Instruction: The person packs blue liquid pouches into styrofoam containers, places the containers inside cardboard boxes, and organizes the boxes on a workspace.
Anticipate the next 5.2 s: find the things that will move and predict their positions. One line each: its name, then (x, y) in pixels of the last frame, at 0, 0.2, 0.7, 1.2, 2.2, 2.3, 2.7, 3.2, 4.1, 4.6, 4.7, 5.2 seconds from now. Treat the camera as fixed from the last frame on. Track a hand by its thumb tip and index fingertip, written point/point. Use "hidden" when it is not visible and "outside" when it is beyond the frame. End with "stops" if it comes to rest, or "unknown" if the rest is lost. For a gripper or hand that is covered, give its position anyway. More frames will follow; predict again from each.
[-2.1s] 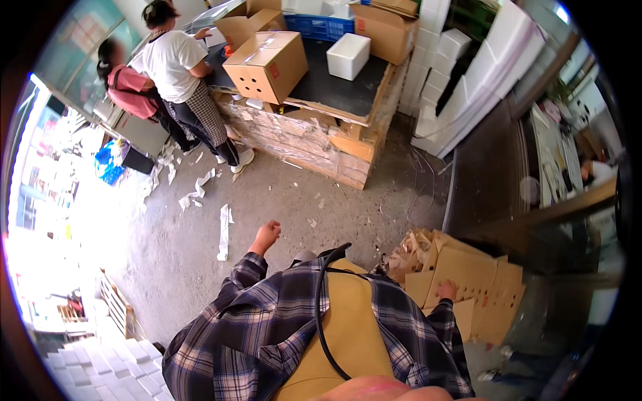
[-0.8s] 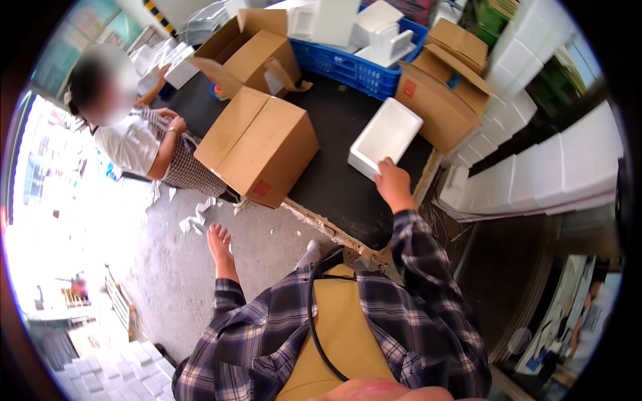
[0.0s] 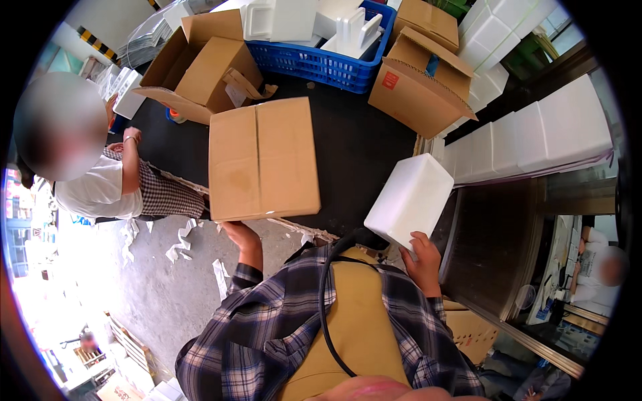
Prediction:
white styrofoam container: (409, 200) (413, 192) (447, 224) (390, 181) (391, 143) (393, 142) (369, 139) stops
sealed cardboard box: (263, 159) (303, 140) (321, 107) (322, 93) stops
empty cardboard box with white label: (199, 70) (199, 70) (199, 70) (199, 70) (199, 70) (199, 70) (199, 70) (199, 70) (195, 75) (191, 82) (190, 82) (188, 114)
left hand: (223, 216)/(223, 204) (294, 211)/(276, 190) (328, 149)/(313, 155) (336, 191)/(341, 184) (313, 225)/(309, 211) (302, 231)/(297, 218) (276, 204)/(272, 190) (193, 85)/(176, 63) (223, 101)/(222, 88) (226, 115)/(212, 101) (225, 110)/(213, 105) (172, 120)/(172, 120)
right hand: (404, 250)/(412, 245) (406, 243)/(415, 237) (429, 269)/(439, 266) (381, 229)/(390, 224) (397, 178)/(393, 163) (399, 178)/(395, 159) (399, 185)/(407, 159) (327, 127)/(330, 80) (326, 123)/(328, 79) (325, 121)/(328, 79) (322, 120)/(326, 79) (321, 117)/(325, 80)

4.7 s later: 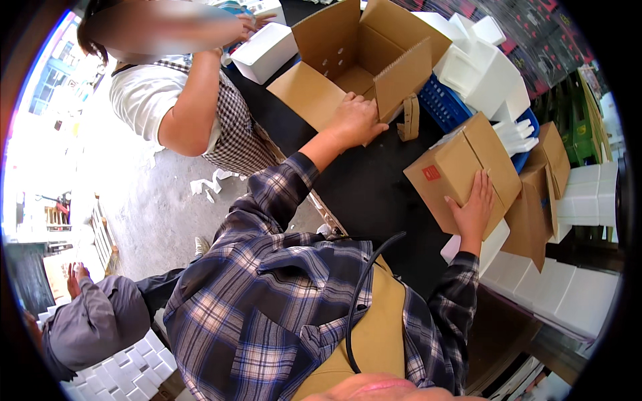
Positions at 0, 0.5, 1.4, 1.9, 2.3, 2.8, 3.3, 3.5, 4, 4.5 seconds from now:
empty cardboard box with white label: (359, 64) (349, 100) (336, 145) (340, 140) (346, 142) (352, 147) (360, 142) (352, 137) (364, 141) (326, 144)
left hand: (385, 126)/(373, 109) (345, 105)/(339, 102) (316, 80)/(310, 57) (287, 138)/(285, 132) (311, 142)/(301, 123) (313, 173)/(305, 169) (317, 173)/(316, 169) (339, 159)/(324, 166) (338, 178)/(337, 176) (329, 187)/(329, 183)
right hand: (451, 198)/(479, 170) (451, 193)/(477, 169) (397, 208)/(415, 180) (374, 212)/(384, 185) (335, 135)/(331, 106) (372, 189)/(377, 186) (367, 187)/(367, 182) (365, 174)/(366, 171) (361, 180)/(372, 179) (347, 166)/(368, 169)

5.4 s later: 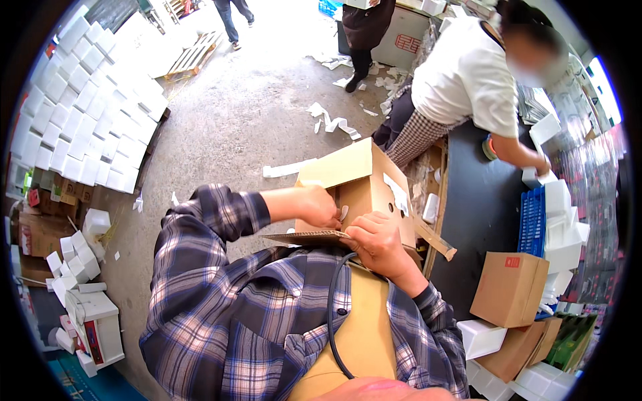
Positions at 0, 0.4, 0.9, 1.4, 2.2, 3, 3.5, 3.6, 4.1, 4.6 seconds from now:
empty cardboard box with white label: (356, 198) (320, 171) (282, 109) (300, 36) (273, 2) outside outside outside outside outside
left hand: (338, 225)/(326, 218) (285, 181)/(285, 172) (218, 115)/(225, 100) (251, 59)/(253, 55) (252, 8)/(250, 5) outside outside outside outside outside
right hand: (344, 240)/(352, 237) (279, 180)/(291, 187) (260, 72)/(278, 73) outside (351, 89)/(355, 93) (330, 7)/(331, 9) (334, 3)/(335, 5) outside (302, 8)/(300, 10) (265, 18)/(263, 18)

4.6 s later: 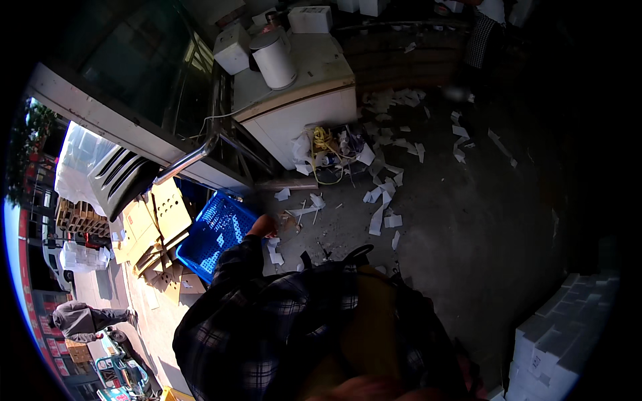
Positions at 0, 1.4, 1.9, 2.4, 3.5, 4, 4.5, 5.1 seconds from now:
cardboard box of blue pouches: hidden hidden outside outside outside outside stops
left hand: (278, 229)/(276, 233) (485, 122)/(484, 125) (507, 102)/(505, 103) (516, 66)/(512, 64) outside outside outside (498, 3)/(495, 1)
right hand: (416, 298)/(415, 303) (549, 202)/(549, 204) (558, 156)/(557, 156) (559, 118)/(560, 121) outside outside (512, 2)/(512, 1) (511, 4)/(508, 1)

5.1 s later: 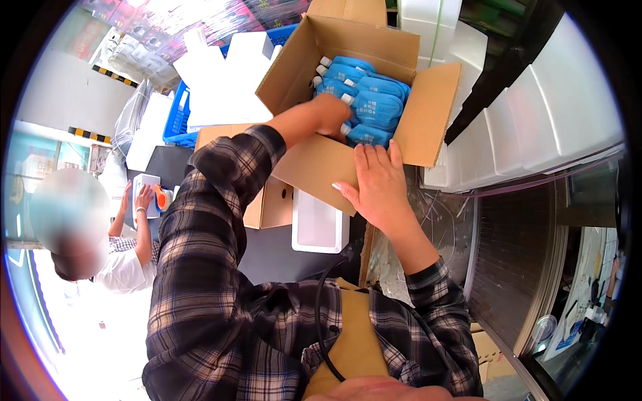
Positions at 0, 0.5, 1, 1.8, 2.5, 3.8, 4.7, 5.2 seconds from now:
cardboard box of blue pouches: (356, 105) (342, 111) (346, 100) stops
white styrofoam container: (188, 220) (188, 220) (188, 220) (188, 220) (188, 220) (175, 227) (177, 233) (183, 254)
blue spouted pouch: (367, 135) (327, 61) (206, 312) (302, 318) (185, 271) (186, 268) (162, 223) (166, 259)
blue spouted pouch: hidden (265, 89) (323, 278) (337, 282) (259, 260) (244, 248) (237, 252) (221, 253)
left hand: (341, 135)/(342, 119) (279, 76)/(274, 54) (212, 302)/(218, 290) (315, 349)/(292, 309) (182, 276)/(188, 258) (189, 276)/(182, 260) (155, 219)/(156, 213) (163, 261)/(166, 252)
right hand: (339, 182)/(360, 149) (344, 169)/(380, 107) (326, 307)/(330, 264) (339, 310)/(330, 289) (273, 268)/(269, 259) (246, 249)/(252, 241) (242, 251)/(245, 247) (224, 258)/(231, 247)

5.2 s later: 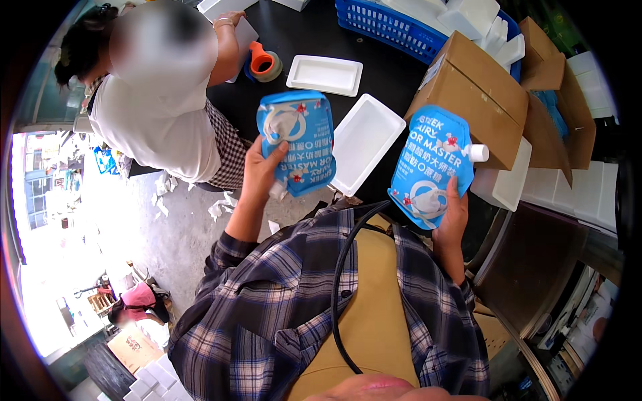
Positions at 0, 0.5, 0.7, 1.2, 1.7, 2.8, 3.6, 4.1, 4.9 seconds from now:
white styrofoam container: (363, 143) (363, 143) (363, 143) (363, 143) (340, 130) (432, 92) stops
blue spouted pouch: (297, 141) (350, 131) (354, 132) (353, 134) (336, 109) hidden hidden hidden hidden
blue spouted pouch: (431, 166) (362, 147) (362, 149) (369, 130) (345, 118) hidden hidden hidden hidden
blue spouted pouch: hidden hidden hidden hidden hidden (559, 134) (549, 125) (595, 187) (555, 214)
blue spouted pouch: hidden hidden hidden hidden hidden (543, 112) (541, 113) (567, 212) (467, 215)
left hand: (290, 143)/(291, 131) (351, 133)/(347, 115) (358, 136)/(353, 119) (359, 163)/(372, 138) (331, 142)/(340, 115) (556, 119)/(561, 110) (536, 110)/(535, 101) (580, 202)/(576, 176) (563, 195)/(566, 178)
right hand: (451, 177)/(441, 165) (365, 152)/(369, 146) (374, 148)/(379, 145) (379, 151)/(372, 131) (341, 166)/(352, 135) (458, 210)/(467, 203) (466, 204)/(474, 194) (542, 195)/(593, 209) (489, 214)/(481, 191)

